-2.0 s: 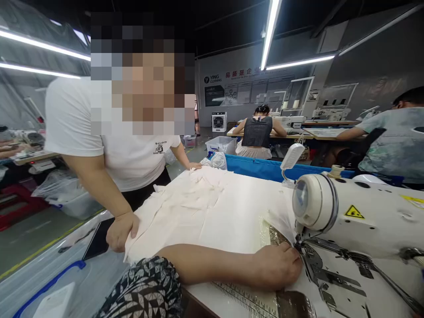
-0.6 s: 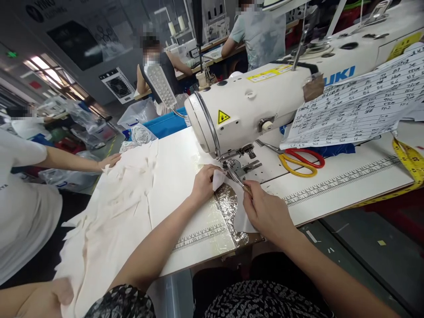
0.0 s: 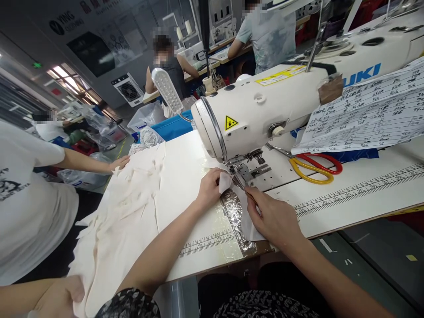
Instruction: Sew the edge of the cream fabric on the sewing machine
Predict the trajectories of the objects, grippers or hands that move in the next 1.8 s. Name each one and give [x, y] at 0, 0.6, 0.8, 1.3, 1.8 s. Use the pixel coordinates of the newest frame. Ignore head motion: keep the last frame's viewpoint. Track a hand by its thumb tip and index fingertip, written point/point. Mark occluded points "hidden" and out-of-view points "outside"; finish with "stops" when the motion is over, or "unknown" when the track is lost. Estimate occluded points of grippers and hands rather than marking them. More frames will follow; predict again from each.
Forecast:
cream fabric piece: [238, 201] [241, 203] [244, 202] [249, 202] [240, 201]

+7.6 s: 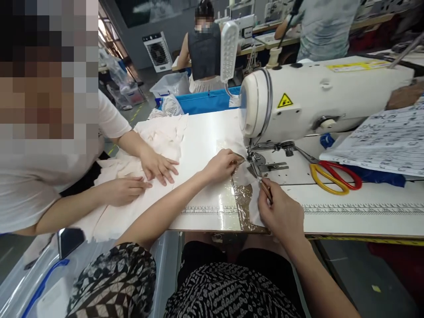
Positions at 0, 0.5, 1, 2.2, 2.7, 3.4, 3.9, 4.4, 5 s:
cream fabric piece: [252, 190] [225, 210] [227, 205] [254, 189] [258, 181] [251, 186] [253, 185] [253, 188] [272, 236]
wooden-handled awl: [264, 186] [236, 193] [227, 205] hidden hidden [257, 183] [257, 177] [260, 179] [293, 251]
left hand: [233, 163]/[241, 160] [243, 167]/[248, 163] [244, 163]/[242, 164] [243, 165]/[244, 165] [245, 164]/[251, 162] [239, 163]/[240, 164] [245, 163]/[240, 166] [242, 166]/[246, 169] [247, 176]/[250, 171]
right hand: [263, 190]/[262, 180] [235, 200]/[233, 190] [237, 211]/[222, 203] unknown

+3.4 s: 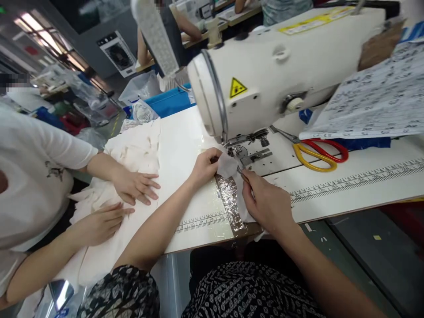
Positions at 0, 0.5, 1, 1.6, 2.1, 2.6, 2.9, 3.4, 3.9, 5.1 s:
cream fabric piece: [237, 184] [235, 185] [237, 188] [268, 234] [271, 236] [270, 236] [262, 230] [256, 220] [248, 208] [235, 202]
wooden-handled awl: [244, 178] [241, 173] [245, 174] [292, 246] [292, 245] [286, 235] [282, 229] [269, 210] [257, 196] [238, 194]
left hand: [222, 160]/[223, 160] [226, 160]/[222, 164] [224, 164]/[230, 165] [232, 173]/[235, 166] [233, 179]/[239, 168] [227, 174]/[236, 164] [230, 175]/[236, 165] [228, 172]/[237, 167] [228, 172]/[236, 167] [237, 163]/[235, 161]
right hand: [247, 182]/[242, 170] [246, 182]/[239, 171] [250, 184]/[246, 173] [290, 252]/[278, 242] [288, 249]/[274, 237] [278, 234]/[268, 222] [274, 232]/[266, 225] [267, 217]/[259, 208] [259, 201]/[252, 194] [241, 200]/[232, 197]

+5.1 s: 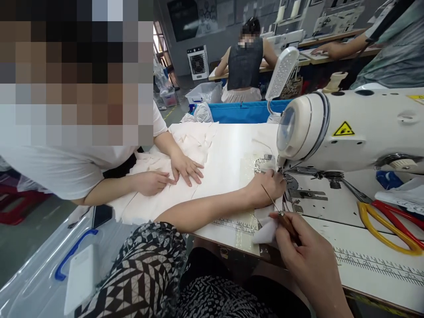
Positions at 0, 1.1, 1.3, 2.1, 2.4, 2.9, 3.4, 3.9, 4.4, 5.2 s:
cream fabric piece: [267, 225] [265, 199] [265, 199] [265, 202] [265, 201] [264, 200] [270, 229] [278, 235] [283, 241] [282, 228]
wooden-handled awl: [281, 218] [285, 200] [285, 200] [282, 198] [282, 198] [281, 197] [290, 250] [310, 253] [307, 254] [300, 238]
left hand: [280, 190]/[278, 188] [273, 180]/[272, 183] [274, 180]/[272, 183] [262, 181]/[270, 179] [262, 178]/[267, 179] [269, 178]/[267, 181] [267, 187]/[275, 193] [269, 198]/[281, 192] [273, 203]/[283, 191] [279, 214]/[285, 200]
right hand: [283, 225]/[273, 218] [285, 211]/[286, 203] [284, 210]/[285, 203] [282, 210]/[285, 198] [282, 209]/[284, 198] [285, 210]/[283, 199] [294, 256]/[287, 244] [315, 264]/[310, 253] [316, 267]/[305, 256] [309, 250]/[298, 242]

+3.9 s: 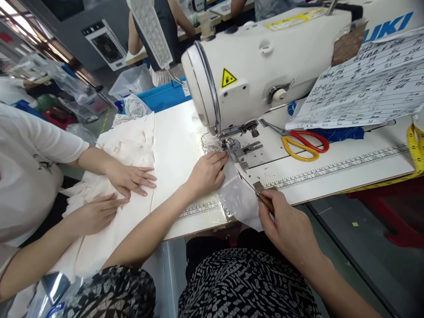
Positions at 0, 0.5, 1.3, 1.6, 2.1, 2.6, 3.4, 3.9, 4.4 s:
cream fabric piece: [238, 196] [242, 197] [234, 187] [229, 183] [225, 175] [223, 167] [208, 155] [206, 151] [203, 144]
wooden-handled awl: [261, 197] [260, 199] [252, 190] [248, 185] [245, 179] [248, 185] [269, 183] [270, 182] [245, 184]
left hand: [223, 168]/[231, 158] [228, 171]/[232, 156] [233, 178]/[235, 164] [231, 175]/[233, 161] [222, 165]/[227, 155] [232, 174]/[233, 162] [236, 176]/[236, 163] [236, 175]/[236, 162] [231, 168]/[231, 157]
right hand: [265, 204]/[261, 198] [267, 205]/[260, 202] [259, 196]/[252, 193] [255, 192]/[249, 188] [247, 185]/[244, 180] [250, 191]/[247, 188] [265, 188]/[268, 186] [264, 187]/[267, 175] [241, 183]/[235, 178]

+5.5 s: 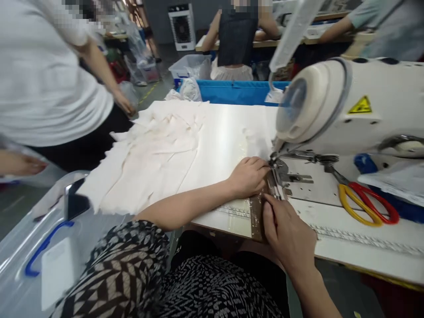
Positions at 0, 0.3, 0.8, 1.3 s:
wooden-handled awl: hidden hidden [257, 208] [238, 182]
cream fabric piece: hidden hidden [179, 150] [215, 174]
left hand: [261, 176]/[268, 169] [258, 178]/[258, 176] [177, 178]/[178, 183] [247, 223]/[241, 219]
right hand: [267, 200]/[264, 192] [265, 202]/[263, 192] [253, 211]/[253, 203] [231, 188]/[228, 185]

